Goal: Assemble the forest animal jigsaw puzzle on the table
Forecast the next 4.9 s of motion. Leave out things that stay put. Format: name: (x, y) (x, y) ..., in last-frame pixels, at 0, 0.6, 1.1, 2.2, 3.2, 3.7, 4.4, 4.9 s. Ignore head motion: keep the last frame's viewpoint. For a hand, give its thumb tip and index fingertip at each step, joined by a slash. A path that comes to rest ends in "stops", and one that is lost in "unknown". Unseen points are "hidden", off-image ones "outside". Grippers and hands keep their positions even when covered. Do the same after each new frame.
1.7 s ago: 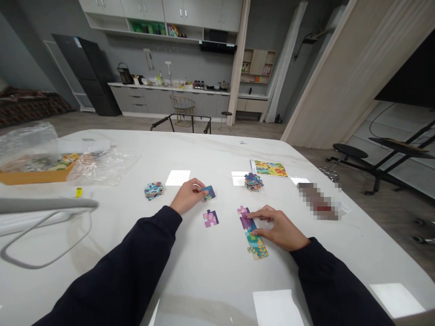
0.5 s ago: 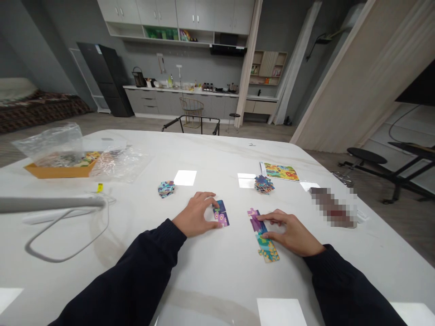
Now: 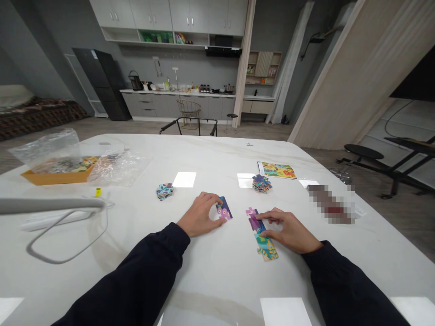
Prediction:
dark blue corner puzzle piece: (222, 203) (244, 193) stops
pink and purple puzzle piece: (225, 214) (250, 207) stops
light blue leaf-pattern puzzle piece: (164, 189) (164, 189) (164, 189) (164, 189) (164, 189) (165, 188) (209, 216) (243, 242)
left hand: (225, 220)/(223, 206) (249, 207)/(251, 202) (250, 207)/(249, 195) (250, 208)/(252, 203) (172, 191)/(171, 182) (165, 193)/(163, 186) (206, 226)/(205, 209) (245, 256)/(246, 245)
right hand: (260, 233)/(255, 218) (260, 233)/(255, 217) (260, 233)/(255, 218) (260, 233)/(255, 217) (271, 207)/(268, 209) (269, 212)/(269, 209) (268, 209)/(267, 210) (261, 213)/(262, 211)

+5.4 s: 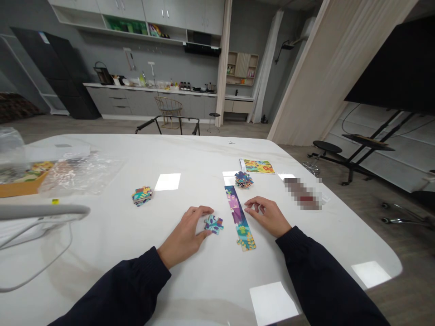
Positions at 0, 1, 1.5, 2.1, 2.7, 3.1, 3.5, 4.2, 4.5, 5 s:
light blue leaf-pattern puzzle piece: (213, 224) (199, 234) (160, 253) (164, 252) stops
teal puzzle piece with yellow leaves: (142, 194) (142, 194) (142, 194) (138, 194) (204, 220) (231, 241) stops
left hand: (210, 229)/(214, 213) (191, 241)/(198, 227) (154, 253)/(157, 242) (145, 197)/(145, 192) (207, 226)/(203, 217) (232, 251)/(237, 247) (233, 252)/(242, 251) (229, 252)/(232, 241) (228, 253)/(230, 242) (227, 253)/(228, 240)
right hand: (246, 208)/(245, 206) (246, 206)/(246, 206) (245, 208)/(246, 206) (245, 208)/(245, 206) (244, 206)/(244, 207) (241, 225)/(240, 209) (240, 225)/(237, 209) (241, 224)/(238, 208) (241, 224)/(238, 208) (241, 232)/(238, 208)

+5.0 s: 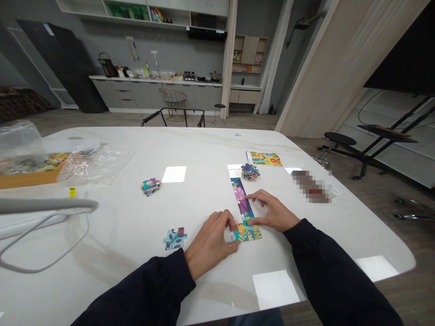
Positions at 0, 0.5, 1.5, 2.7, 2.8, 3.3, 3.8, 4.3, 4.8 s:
teal puzzle piece with yellow leaves: (240, 233) (240, 233) (223, 229) (222, 237) stops
teal and purple puzzle piece: (151, 185) (151, 185) (151, 185) (149, 184) (149, 182) (234, 228) (204, 236) stops
left hand: (234, 242)/(235, 230) (235, 241)/(232, 229) (220, 237)/(221, 232) (148, 187)/(144, 184) (151, 187)/(147, 182) (233, 237)/(235, 223) (199, 244)/(206, 236) (202, 246)/(207, 239) (202, 252)/(204, 225)
right hand: (248, 223)/(245, 199) (248, 222)/(244, 199) (248, 224)/(242, 201) (252, 200)/(251, 196) (252, 200)/(251, 196) (249, 208)/(248, 197) stops

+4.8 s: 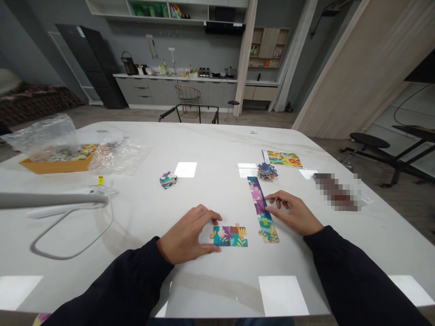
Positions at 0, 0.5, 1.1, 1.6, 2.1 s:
teal and purple puzzle piece: (222, 235) (222, 236) (222, 236) (259, 236) (250, 236)
left hand: (218, 249)/(221, 222) (213, 249)/(217, 224) (212, 244)/(216, 228) (253, 247)/(254, 231) (241, 243)/(243, 230)

